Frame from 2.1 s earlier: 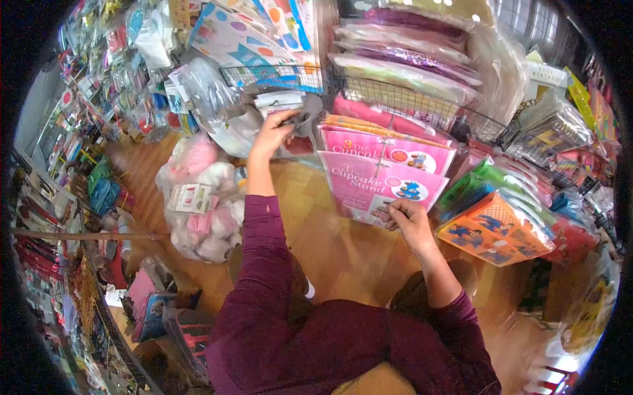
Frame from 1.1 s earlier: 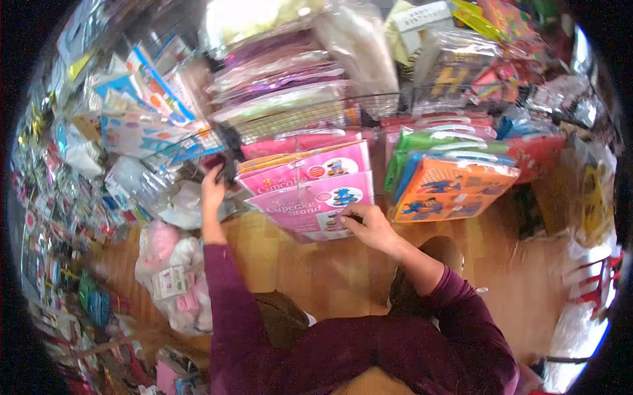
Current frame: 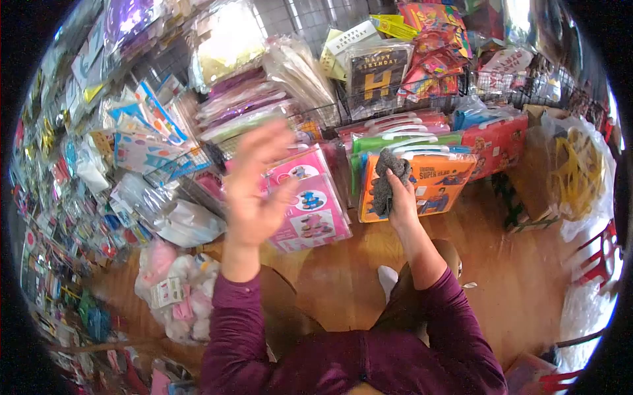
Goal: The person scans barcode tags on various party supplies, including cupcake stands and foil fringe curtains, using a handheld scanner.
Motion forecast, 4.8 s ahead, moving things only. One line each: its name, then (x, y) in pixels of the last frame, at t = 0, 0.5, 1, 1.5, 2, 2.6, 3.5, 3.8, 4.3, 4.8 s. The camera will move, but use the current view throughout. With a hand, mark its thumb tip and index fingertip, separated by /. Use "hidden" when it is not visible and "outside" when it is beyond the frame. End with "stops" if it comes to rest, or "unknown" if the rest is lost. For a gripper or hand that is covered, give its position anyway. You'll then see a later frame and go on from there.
dark gray cleaning cloth: (388, 180) (367, 188) (364, 186) (366, 192) (367, 186) (374, 195) (316, 246) (315, 257) (313, 284) (345, 279)
left hand: (302, 182)/(290, 139) (36, 262)/(22, 214) unknown
right hand: (389, 171)/(383, 171) (368, 176)/(362, 177) (365, 178)/(361, 177) (363, 180)/(359, 180) (366, 177)/(363, 177) (370, 184)/(367, 182) (314, 250)/(315, 247) (314, 256)/(318, 258) (328, 289)/(328, 291) (344, 273)/(345, 272)

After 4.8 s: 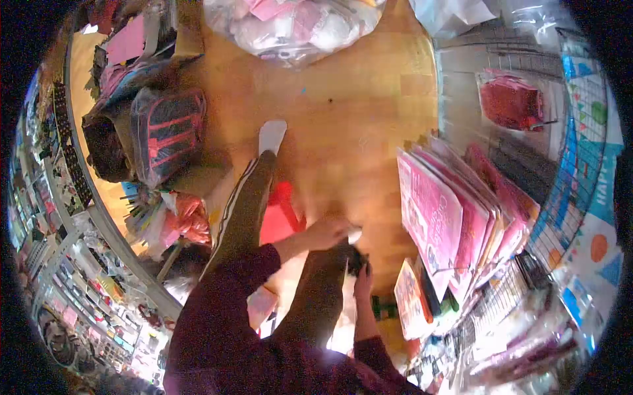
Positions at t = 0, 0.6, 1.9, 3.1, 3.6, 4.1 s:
dark gray cleaning cloth: (355, 261) (329, 301) outside outside hidden hidden
left hand: (341, 232)/(341, 230) (311, 284)/(323, 282) unknown
right hand: (360, 265)/(362, 256) (349, 295)/(364, 274) outside outside unknown

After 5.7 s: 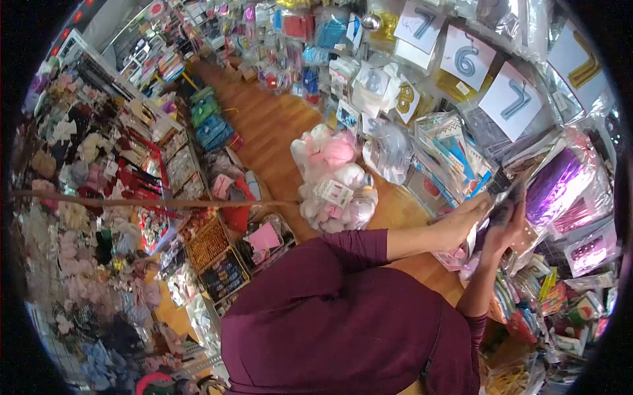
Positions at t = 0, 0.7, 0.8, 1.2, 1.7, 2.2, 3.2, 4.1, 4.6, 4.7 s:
dark gray cleaning cloth: (502, 210) (510, 235) (526, 239) (507, 278) (505, 283) (487, 254) (437, 178) (497, 255) (458, 211) (430, 193)
purple foil fringe curtain pack: (497, 205) (507, 231) (514, 236) (506, 254) (499, 235) (451, 206) (427, 182) (441, 181) (451, 174) (426, 163)
left hand: (484, 207)/(491, 198) (493, 212)/(505, 208) (502, 226)/(510, 216) (491, 218)/(506, 218) (480, 251)/(488, 215) (443, 208)/(444, 219) (416, 182)/(425, 195) (425, 164)/(435, 175) (421, 153)/(434, 171) (417, 141)/(437, 161)
right hand: (510, 201)/(519, 183) (518, 233)/(530, 216) (525, 238)/(533, 223) (509, 269)/(511, 257) (505, 265)/(508, 257) (492, 250)/(498, 247) (439, 186)/(451, 169) (508, 256)/(510, 247) (454, 208)/(466, 198) (424, 204)/(433, 185)

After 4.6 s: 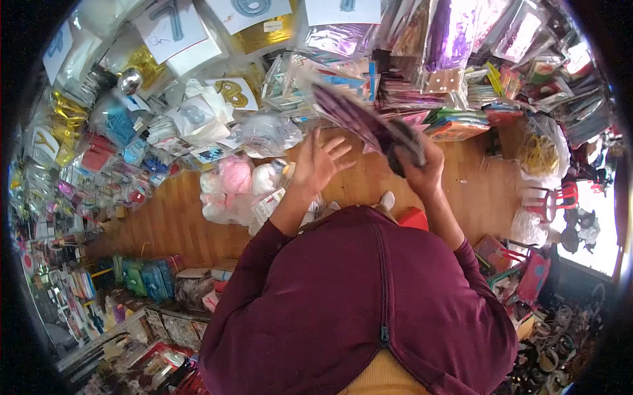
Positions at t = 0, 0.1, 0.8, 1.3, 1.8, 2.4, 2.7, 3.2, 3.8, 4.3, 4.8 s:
dark gray cleaning cloth: (404, 148) (363, 164) (303, 172) (315, 146) (321, 136) (382, 173) (367, 201) (418, 175) (396, 179) (439, 147) (429, 180)
purple foil fringe curtain pack: (358, 120) (326, 140) (301, 141) (342, 176) (336, 192) (348, 192) (346, 212) (336, 191) (370, 181) (398, 166) (430, 188)
left hand: (306, 130)/(331, 125) (294, 130)/(328, 119) (273, 153)/(297, 140) (329, 177)/(327, 154) (318, 178)/(319, 160) (342, 190)/(352, 183) (353, 203)/(359, 201) (315, 177)/(315, 184) (355, 168)/(358, 157) (399, 167)/(396, 164) (431, 174)/(432, 170)
right hand: (397, 149)/(397, 129) (369, 176)/(359, 157) (315, 194)/(296, 165) (322, 138)/(313, 114) (322, 139)/(321, 117) (378, 173)/(380, 153) (365, 200)/(374, 188) (413, 174)/(413, 164) (390, 172)/(387, 165) (437, 156)/(442, 129) (437, 180)/(439, 171)

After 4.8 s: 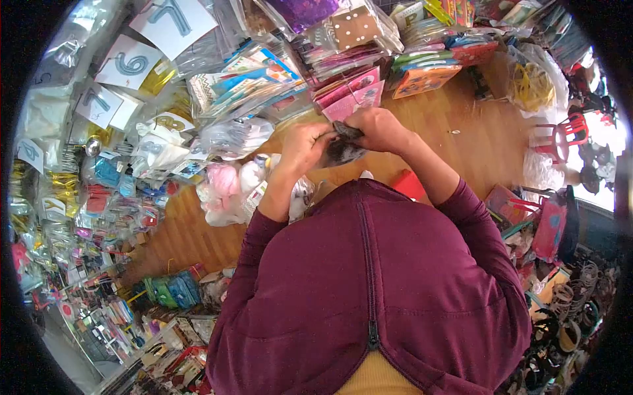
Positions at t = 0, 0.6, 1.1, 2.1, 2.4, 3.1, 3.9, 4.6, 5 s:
dark gray cleaning cloth: (343, 143) (422, 128) (418, 165) (401, 232) (390, 235) (386, 230) (382, 179) (427, 133) (429, 136)
purple foil fringe curtain pack: (334, 153) (321, 138) (299, 147) (284, 118) (287, 125) hidden hidden hidden hidden
purple foil fringe curtain pack: (302, 10) (302, 10) (302, 10) (302, 10) (302, 10) (302, 10) (302, 10) outside outside
left hand: (330, 137)/(331, 133) (290, 127)/(294, 127) (288, 142)/(286, 140) (278, 120)/(276, 123) (281, 125)/(275, 125) (276, 121)/(272, 124) (244, 19)/(239, 4) outside outside
right hand: (353, 141)/(354, 130) (423, 124)/(422, 118) (419, 159)/(419, 158) (404, 229)/(408, 228) (392, 233)/(399, 231) (386, 231)/(395, 228) (382, 176)/(391, 170) (429, 128)/(433, 124) (431, 133)/(436, 127)

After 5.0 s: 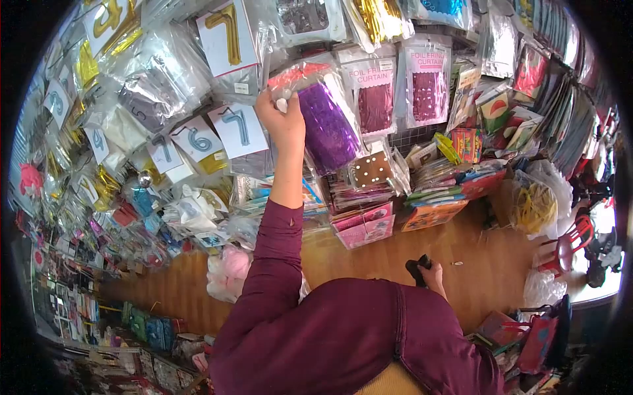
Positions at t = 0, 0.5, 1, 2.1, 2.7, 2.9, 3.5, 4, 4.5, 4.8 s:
dark gray cleaning cloth: (417, 270) (426, 276) (426, 280) (382, 193) (444, 166) (378, 202) (387, 214) (447, 218) (452, 230) (431, 209)
purple foil fringe curtain pack: (324, 123) (335, 115) (339, 111) (417, 206) (406, 222) (408, 208) (393, 196) (395, 202) (398, 232) (376, 235)
left hand: (294, 95)/(271, 88) (304, 102)/(281, 95) (313, 83)/(311, 84) (378, 207)/(384, 200) (394, 214)/(398, 188) (384, 206)/(389, 187) (362, 192)/(377, 182) (347, 192)/(367, 182) (327, 227)/(352, 204) (350, 245)/(343, 226)
right hand: (419, 267)/(425, 262) (427, 272)/(433, 269) (427, 276)/(432, 273) (387, 199)/(391, 171) (459, 160)/(456, 150) (374, 221)/(379, 187) (375, 235)/(374, 213) (458, 209)/(450, 206) (449, 227)/(445, 213) (434, 196)/(432, 193)

